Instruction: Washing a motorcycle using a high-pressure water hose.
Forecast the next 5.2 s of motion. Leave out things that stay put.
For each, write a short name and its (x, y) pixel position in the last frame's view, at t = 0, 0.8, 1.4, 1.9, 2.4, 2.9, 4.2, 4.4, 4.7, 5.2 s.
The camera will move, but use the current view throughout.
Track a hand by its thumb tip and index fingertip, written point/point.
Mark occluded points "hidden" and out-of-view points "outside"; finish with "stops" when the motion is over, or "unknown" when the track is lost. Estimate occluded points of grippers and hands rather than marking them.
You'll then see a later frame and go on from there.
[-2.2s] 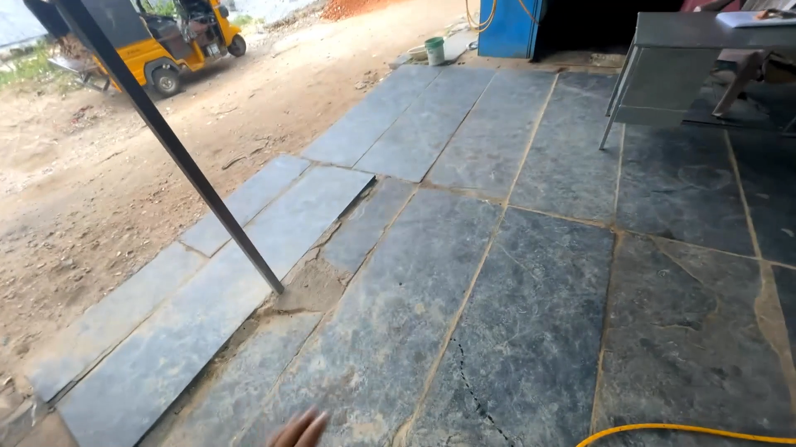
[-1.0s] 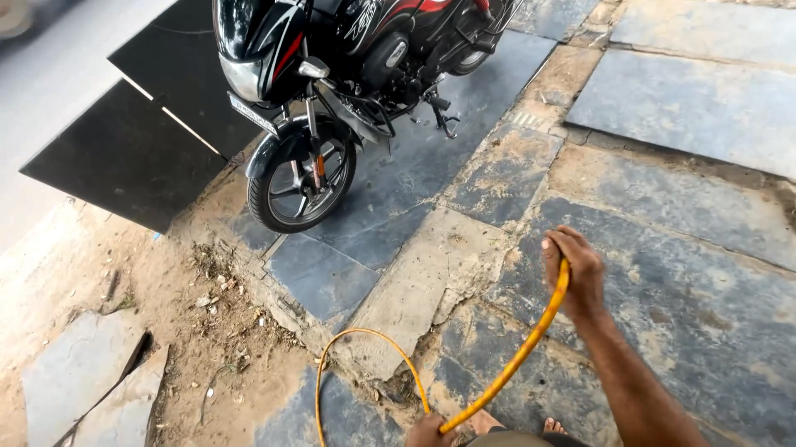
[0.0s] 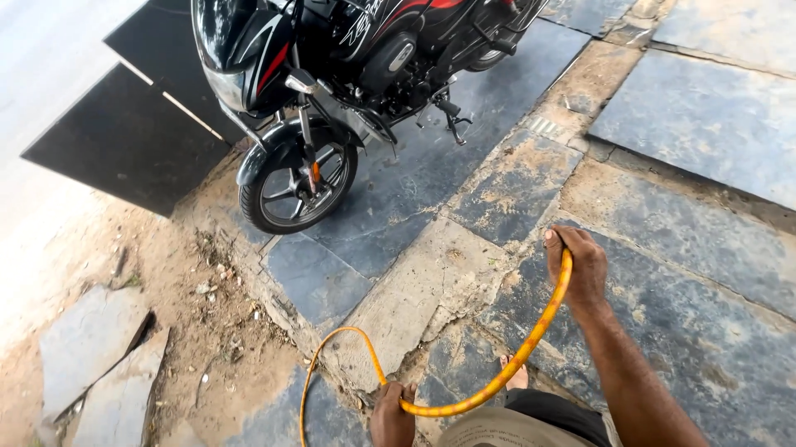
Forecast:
yellow pressure hose with spray nozzle: (512, 368) (526, 349) (430, 301) (345, 295) (324, 231) (274, 199) (183, 170) (200, 182) (178, 162) (138, 141)
left hand: (411, 384)/(401, 391) (416, 375)/(411, 391) (365, 354)/(366, 348) (308, 345)/(306, 345) (271, 283)/(263, 290) (207, 241)/(199, 247) (166, 168)/(168, 168) (190, 181)/(197, 177) (166, 151)/(170, 150) (153, 136)/(156, 138)
right hand: (548, 233)/(550, 231) (529, 212)/(529, 209) unknown

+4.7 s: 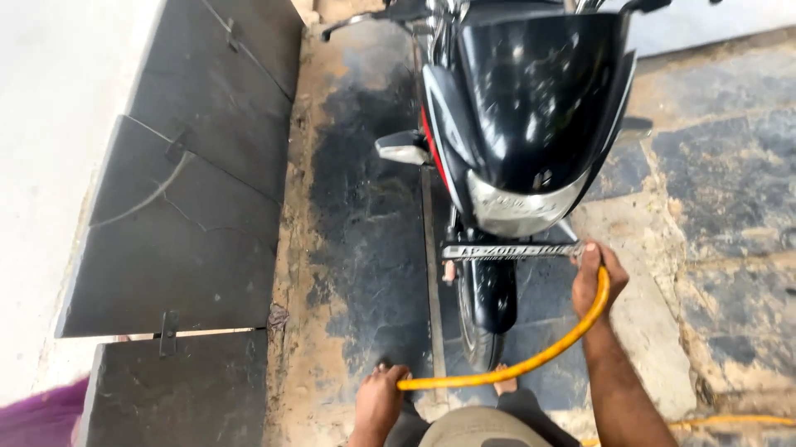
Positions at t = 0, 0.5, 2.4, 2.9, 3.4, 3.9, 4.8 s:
yellow pressure hose with spray nozzle: (529, 365) (458, 393) (351, 235) (355, 229) (355, 320) (367, 331) (388, 281)
left hand: (408, 380)/(407, 374) (348, 384)/(352, 382) (307, 325)/(306, 305) (317, 332)/(316, 315) (303, 385)/(304, 374) (314, 372)/(315, 363) (363, 303)/(374, 294)
right hand: (592, 247)/(584, 243) (522, 291)/(526, 289) unknown

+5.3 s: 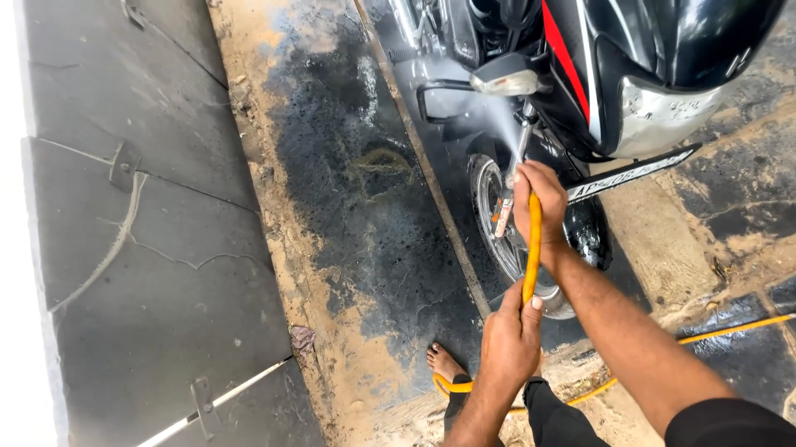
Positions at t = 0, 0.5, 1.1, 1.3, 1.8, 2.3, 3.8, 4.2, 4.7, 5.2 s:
yellow pressure hose with spray nozzle: (534, 255) (508, 267) (637, 398) (680, 421) (751, 285) outside outside outside outside outside
left hand: (537, 298)/(526, 278) (519, 319)/(512, 292) (545, 435)/(540, 409) (533, 426)/(528, 416) (627, 358)/(613, 352) (770, 275)/(754, 273) outside outside outside outside
right hand: (516, 178)/(513, 169) (488, 171)/(488, 158) (641, 231)/(632, 220) (701, 248)/(684, 242) outside/(787, 132) outside outside outside outside outside

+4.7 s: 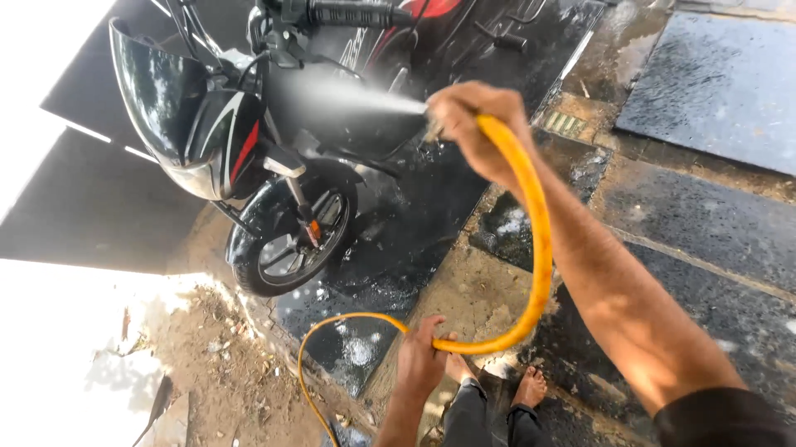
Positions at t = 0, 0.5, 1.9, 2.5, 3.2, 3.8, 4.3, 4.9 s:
yellow pressure hose with spray nozzle: (541, 267) (538, 295) (419, 273) (446, 263) (468, 193) (456, 216) (443, 235) (440, 242)
left hand: (454, 338)/(442, 321) (444, 367)/(441, 349) (306, 323)/(306, 315) (418, 312)/(410, 312) (462, 240)/(455, 235) (458, 227)/(453, 219) (444, 246)/(438, 238) (438, 256)/(433, 248)
right hand: (447, 102)/(439, 104) (522, 158)/(513, 158) (479, 155)/(471, 157) (407, 185)/(404, 183) (454, 138)/(453, 133) (447, 198)/(447, 185) (438, 219)/(437, 212) (437, 227)/(437, 221)

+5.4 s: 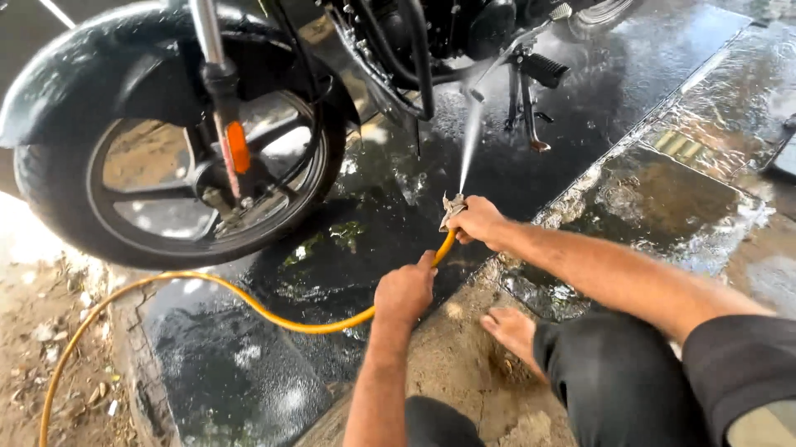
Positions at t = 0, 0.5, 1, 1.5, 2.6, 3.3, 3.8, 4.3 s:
yellow pressure hose with spray nozzle: (444, 248) (467, 192) (468, 171) (444, 172) (438, 221) (440, 272) (466, 236) (540, 194)
left hand: (435, 273)/(431, 255) (460, 207)/(458, 194) (461, 184)/(459, 171) (435, 189)/(433, 177) (427, 245)/(425, 230) (428, 292)/(427, 275) (470, 258)/(462, 240) (549, 209)/(534, 206)
right hand: (450, 223)/(453, 222) (474, 174)/(475, 163) (472, 154)/(473, 138) (448, 159)/(449, 141) (437, 209)/(436, 190) (443, 253)/(442, 236) (460, 204)/(455, 188) (526, 156)/(518, 155)

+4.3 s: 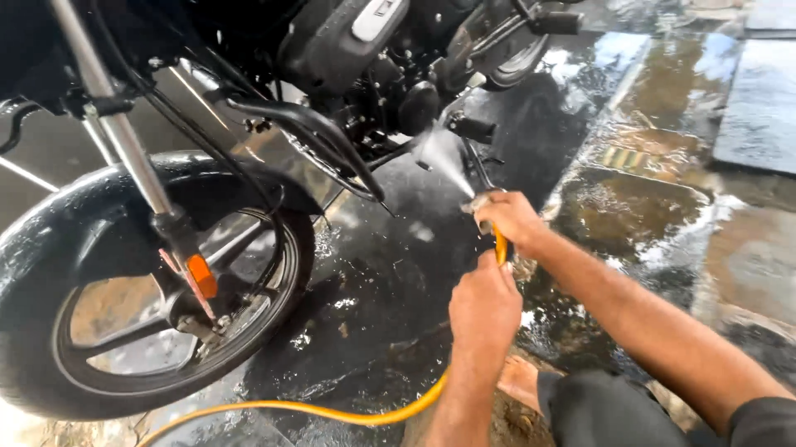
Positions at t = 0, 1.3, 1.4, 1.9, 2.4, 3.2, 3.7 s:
yellow pressure hose with spray nozzle: (501, 248) (414, 269) (399, 293) (340, 310) (345, 311) (465, 317) (635, 340)
left hand: (510, 267)/(497, 265) (464, 402)/(453, 382) (460, 408)/(452, 387) (437, 404)/(432, 396) (436, 401)/(430, 395) (447, 429)/(438, 416) (506, 412)/(494, 400)
right hand: (482, 213)/(475, 212) (336, 127)/(344, 121) (315, 157)/(315, 147) (273, 191)/(268, 178) (280, 194)/(273, 182) (400, 200)/(394, 183) (602, 136)/(596, 128)

